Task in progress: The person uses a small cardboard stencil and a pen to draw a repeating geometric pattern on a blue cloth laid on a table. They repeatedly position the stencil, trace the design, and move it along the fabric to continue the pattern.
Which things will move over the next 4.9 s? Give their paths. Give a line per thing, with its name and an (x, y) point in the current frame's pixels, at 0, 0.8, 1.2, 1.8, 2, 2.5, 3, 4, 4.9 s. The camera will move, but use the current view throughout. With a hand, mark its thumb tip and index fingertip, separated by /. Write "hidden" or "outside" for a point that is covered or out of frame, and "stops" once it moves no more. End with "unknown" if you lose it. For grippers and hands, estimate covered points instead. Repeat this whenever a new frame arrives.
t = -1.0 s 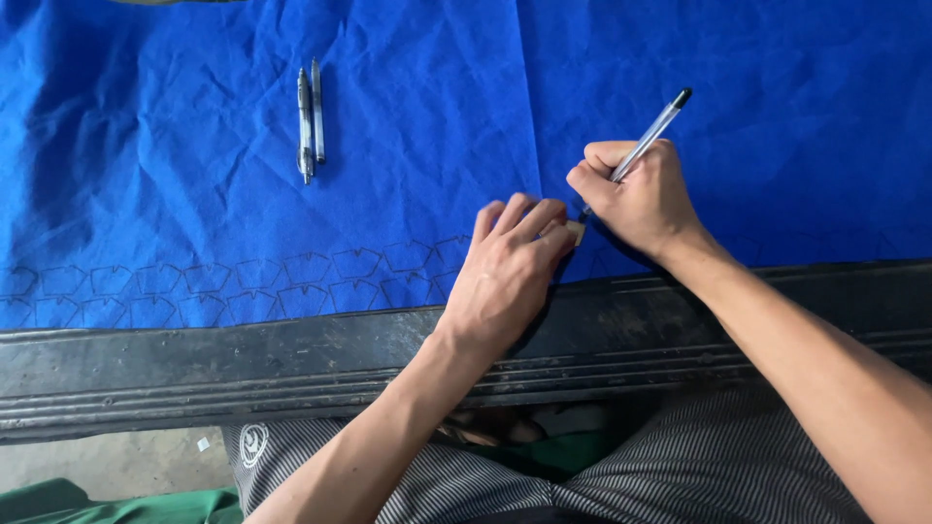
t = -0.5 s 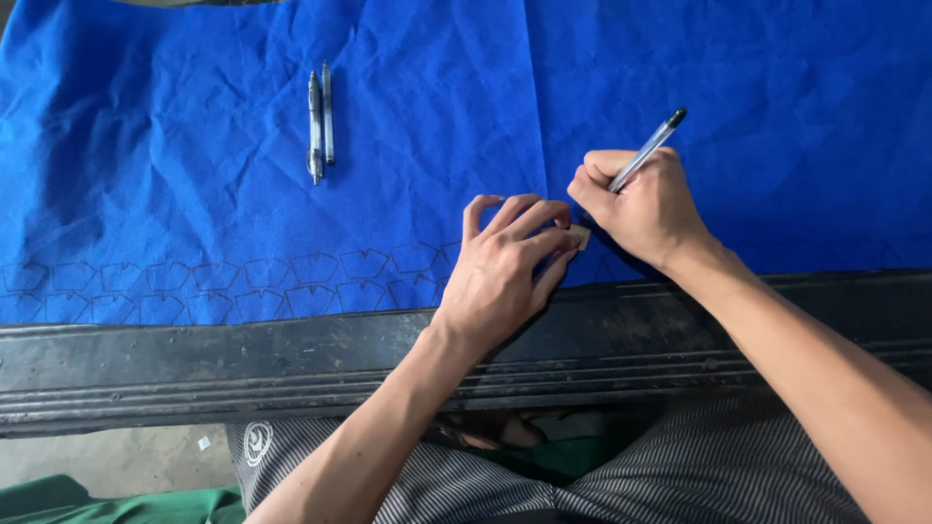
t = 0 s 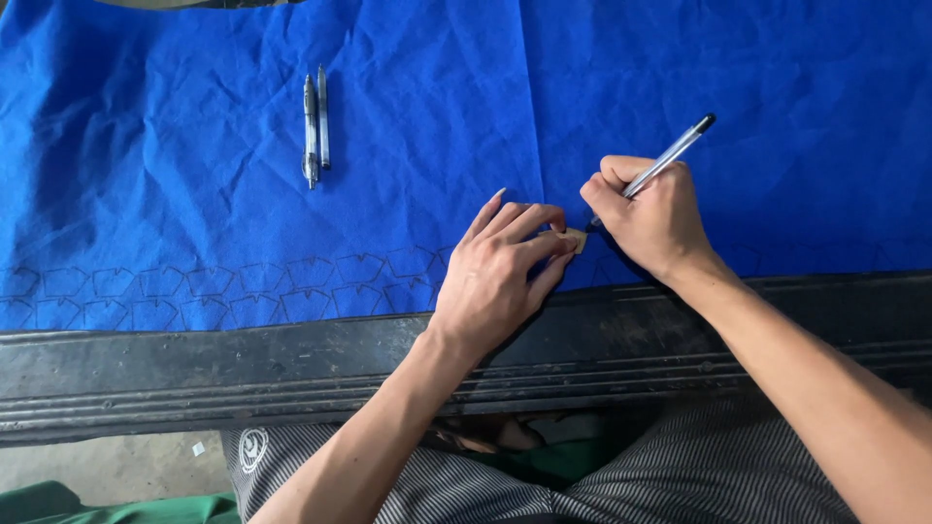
small cardboard stencil: (572, 240) (574, 239) (572, 239) (558, 219) (556, 246) (521, 224) stops
clear ballpoint pen with black end: (652, 170) (652, 169) (720, 161) (716, 227) (717, 226) (660, 255) (675, 231) (656, 237) (700, 217)
left hand: (569, 259)/(570, 250) (568, 256)/(565, 251) (571, 255)/(565, 247) (558, 221)/(556, 197) (564, 239)/(566, 236) (513, 215)/(524, 206) stops
right hand: (590, 175)/(635, 211) (585, 175)/(626, 210) (651, 127)/(650, 178) (671, 184)/(682, 165) (646, 195)/(653, 207) (583, 250)/(588, 239) (587, 222)/(595, 216) (577, 231)/(592, 222) (638, 180)/(631, 177)

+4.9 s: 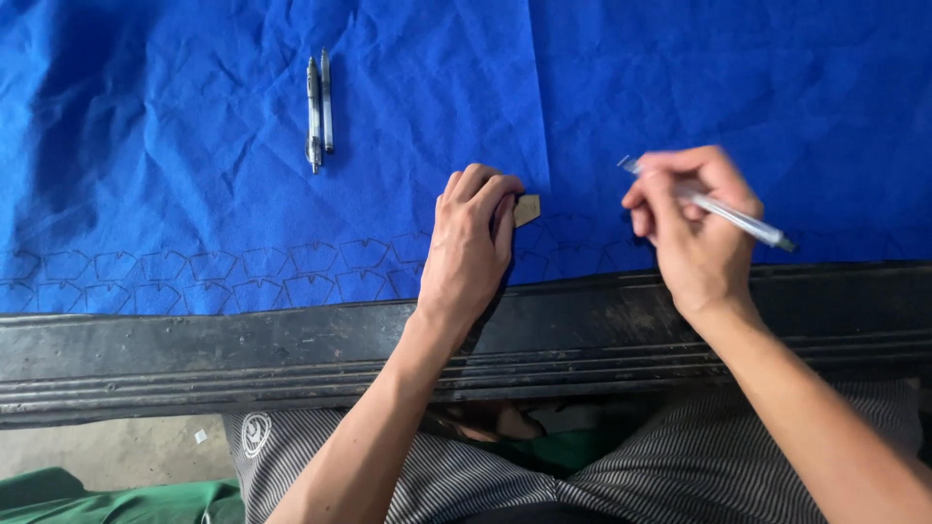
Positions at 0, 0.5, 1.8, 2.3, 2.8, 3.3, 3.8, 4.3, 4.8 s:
small cardboard stencil: (524, 210) (517, 213) (607, 224) (608, 223) (609, 224) (619, 223) stops
clear ballpoint pen with black end: (708, 204) (671, 232) (744, 218) (697, 224) (703, 219) (690, 227) (712, 217) (708, 222) (706, 223)
left hand: (513, 198)/(522, 196) (525, 223)/(522, 198) (618, 230)/(614, 211) (622, 234)/(608, 183) (604, 244)/(593, 217) stops
right hand: (645, 166)/(638, 163) (613, 232)/(606, 187) (673, 198)/(657, 175) (620, 237)/(618, 186) (617, 236)/(626, 191) (618, 237)/(626, 201) (652, 216)/(642, 191) (624, 227)/(637, 207) (621, 232)/(636, 208)

